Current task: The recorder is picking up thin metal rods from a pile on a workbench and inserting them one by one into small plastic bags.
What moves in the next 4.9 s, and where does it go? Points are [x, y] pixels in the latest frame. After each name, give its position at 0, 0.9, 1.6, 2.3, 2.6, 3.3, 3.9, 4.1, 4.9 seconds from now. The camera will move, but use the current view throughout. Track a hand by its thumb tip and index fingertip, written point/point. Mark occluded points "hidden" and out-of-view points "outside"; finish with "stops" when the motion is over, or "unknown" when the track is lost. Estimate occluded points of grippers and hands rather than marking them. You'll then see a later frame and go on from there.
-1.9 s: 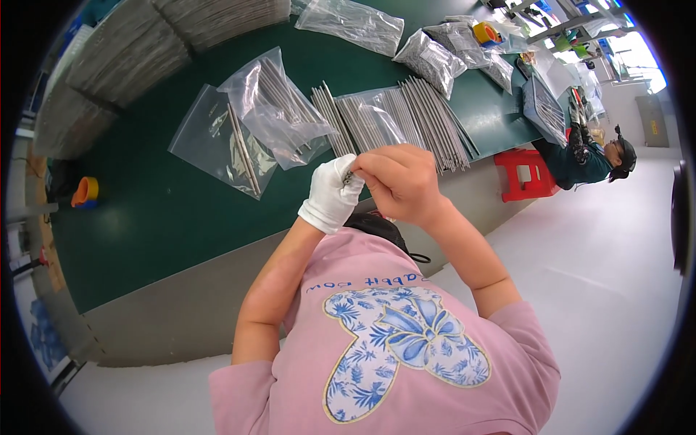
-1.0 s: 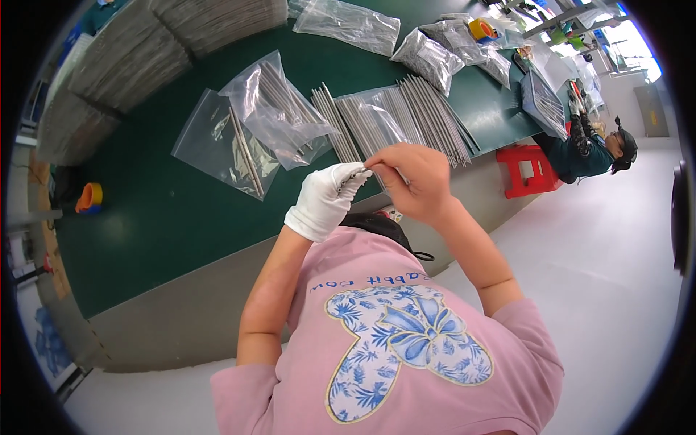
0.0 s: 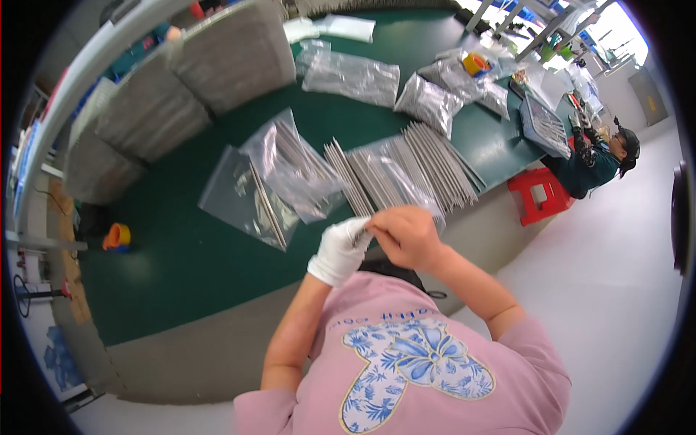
small bundle of metal rods: [360, 235] [400, 248] [335, 245] [337, 226] [348, 228] [354, 234] [355, 229] stops
thin metal rod: hidden [408, 243] [351, 202] [347, 172] hidden hidden hidden hidden hidden
left hand: [371, 233]/[374, 221] [407, 251]/[411, 236] [346, 234]/[349, 226] [348, 214]/[353, 219] [361, 220]/[360, 219] [364, 228]/[365, 219] [363, 226]/[360, 224] [365, 227]/[362, 225] [373, 224]/[364, 229]
right hand: [374, 231]/[375, 227] [410, 243]/[417, 245] [380, 214]/[377, 220] [358, 199]/[358, 201] [361, 215]/[356, 211] [362, 228]/[359, 226] [365, 228]/[363, 226] [363, 231]/[360, 231] [360, 239]/[373, 241]

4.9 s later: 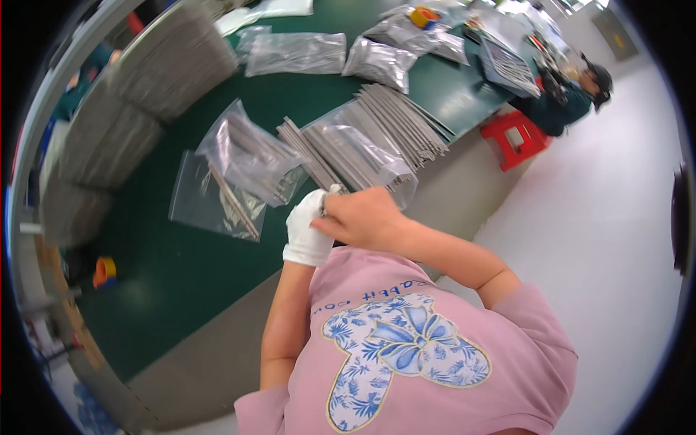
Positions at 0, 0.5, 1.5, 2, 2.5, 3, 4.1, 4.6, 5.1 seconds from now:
small bundle of metal rods: [325, 209] [341, 212] [272, 167] hidden hidden hidden hidden hidden hidden
thin metal rod: hidden [442, 194] [403, 129] hidden hidden hidden hidden hidden hidden
clear plastic bag of rods: [360, 152] [360, 152] [360, 152] [368, 154] [349, 160] [342, 163] [349, 159] [352, 156] [357, 156]
left hand: [338, 199]/[331, 206] [359, 211]/[344, 211] [298, 193]/[291, 195] [388, 208]/[388, 207] [365, 196]/[354, 203] [358, 205]/[339, 212] [360, 193]/[344, 200] [363, 187]/[346, 196] [362, 191]/[350, 195]
right hand: [325, 217]/[340, 217] [522, 182]/[511, 190] [416, 167]/[413, 171] [412, 159]/[411, 173] [463, 194]/[460, 201] [475, 223]/[472, 228] [480, 219]/[477, 223] [473, 220]/[472, 224] [480, 233]/[478, 237]

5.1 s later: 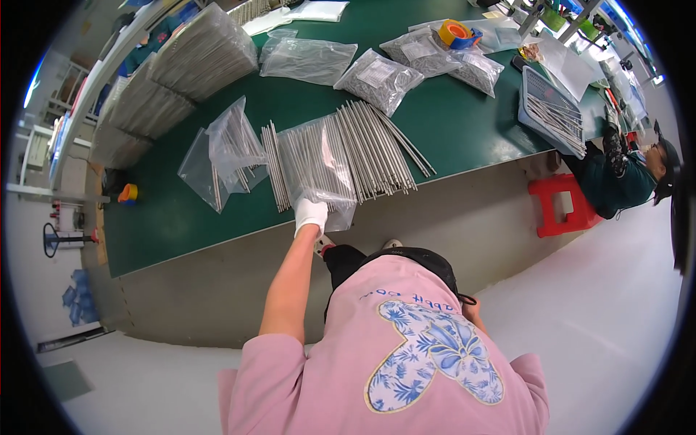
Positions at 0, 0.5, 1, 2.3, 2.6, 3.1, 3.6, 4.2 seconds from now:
thick bundle of metal rods: [309, 174] [322, 200] [317, 213] [233, 221] [231, 205] [234, 194] [227, 200] [229, 202]
left hand: [322, 203]/[315, 202] [334, 211]/[337, 220] [328, 233]/[323, 250] [227, 202]/[233, 230] [232, 212]/[230, 178] [246, 193]/[252, 190] [252, 200]/[250, 187] [254, 201]/[252, 187]
right hand: [460, 294]/[458, 298] [466, 282]/[465, 286] [477, 278]/[477, 281] [247, 221]/[243, 212] [247, 212]/[247, 204] [289, 208]/[296, 204] [239, 189]/[236, 182] [230, 192]/[229, 191]

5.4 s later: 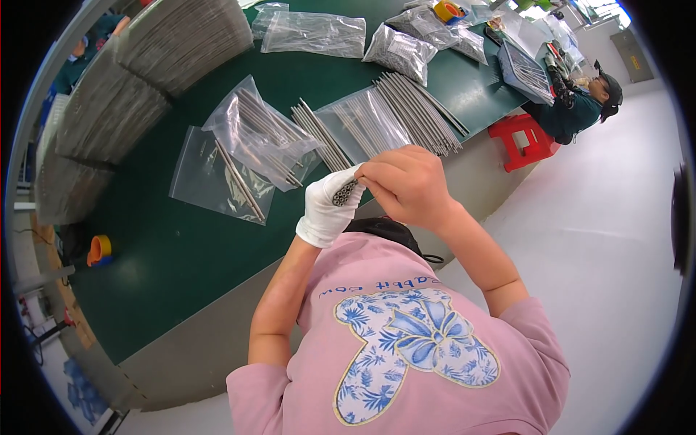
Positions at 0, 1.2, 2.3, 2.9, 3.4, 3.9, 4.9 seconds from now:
thick bundle of metal rods: [345, 192] [343, 190] [314, 184] [318, 189] [328, 186] stops
thin metal rod: hidden [367, 171] [450, 110] [405, 118] hidden hidden hidden
left hand: [363, 185]/[365, 169] [362, 183]/[363, 170] [335, 173]/[337, 162] [337, 177]/[339, 165] [343, 177]/[343, 162] [348, 177]/[346, 162] [351, 176]/[350, 163]
right hand: [369, 179]/[368, 176] [375, 170]/[371, 167] [500, 113]/[494, 112] [438, 149]/[437, 150] [372, 164]/[367, 157] [351, 170]/[348, 165] [354, 168]/[354, 165]

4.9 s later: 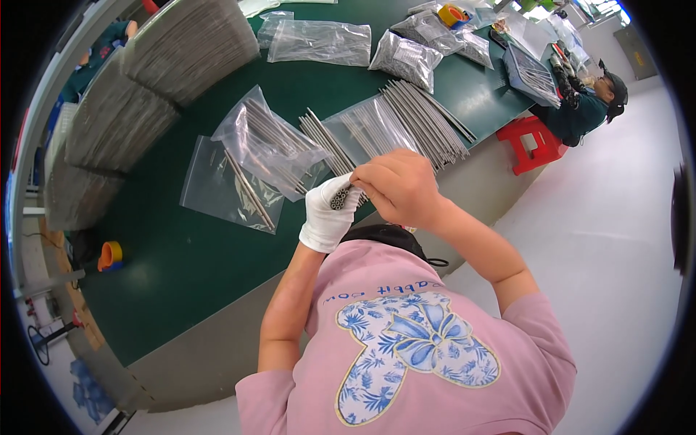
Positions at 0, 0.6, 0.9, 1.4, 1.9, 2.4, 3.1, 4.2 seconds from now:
right hand: [361, 180]/[360, 177] [367, 170]/[368, 167] [369, 176]/[367, 173] [372, 174]/[371, 173] [367, 180]/[367, 178] [371, 168]/[369, 166] [370, 178]/[369, 176] [371, 176]/[373, 174]

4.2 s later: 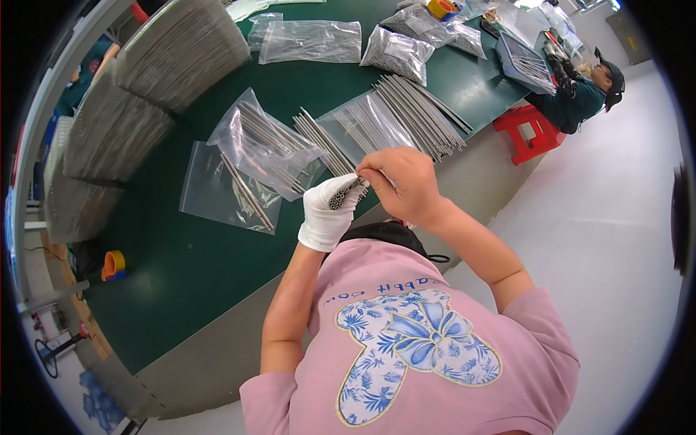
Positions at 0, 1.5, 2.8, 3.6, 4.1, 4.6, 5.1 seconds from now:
thick bundle of metal rods: [341, 196] [340, 204] [348, 194] [349, 197] [325, 197] [329, 196] [325, 187]
thin metal rod: hidden hidden hidden [460, 54] [349, 140] hidden hidden
thin metal rod: hidden hidden hidden hidden hidden [344, 182] [379, 178]
left hand: [360, 187]/[358, 175] [356, 191]/[355, 181] [365, 185]/[365, 176] [362, 188]/[362, 179] [343, 184]/[341, 178] [341, 188]/[340, 176] [336, 171]/[336, 166]
right hand: [365, 173]/[367, 169] [358, 189]/[359, 186] [382, 161]/[381, 158] [487, 28]/[481, 17] [363, 162]/[365, 161] [345, 183]/[351, 176] [393, 165]/[395, 168]

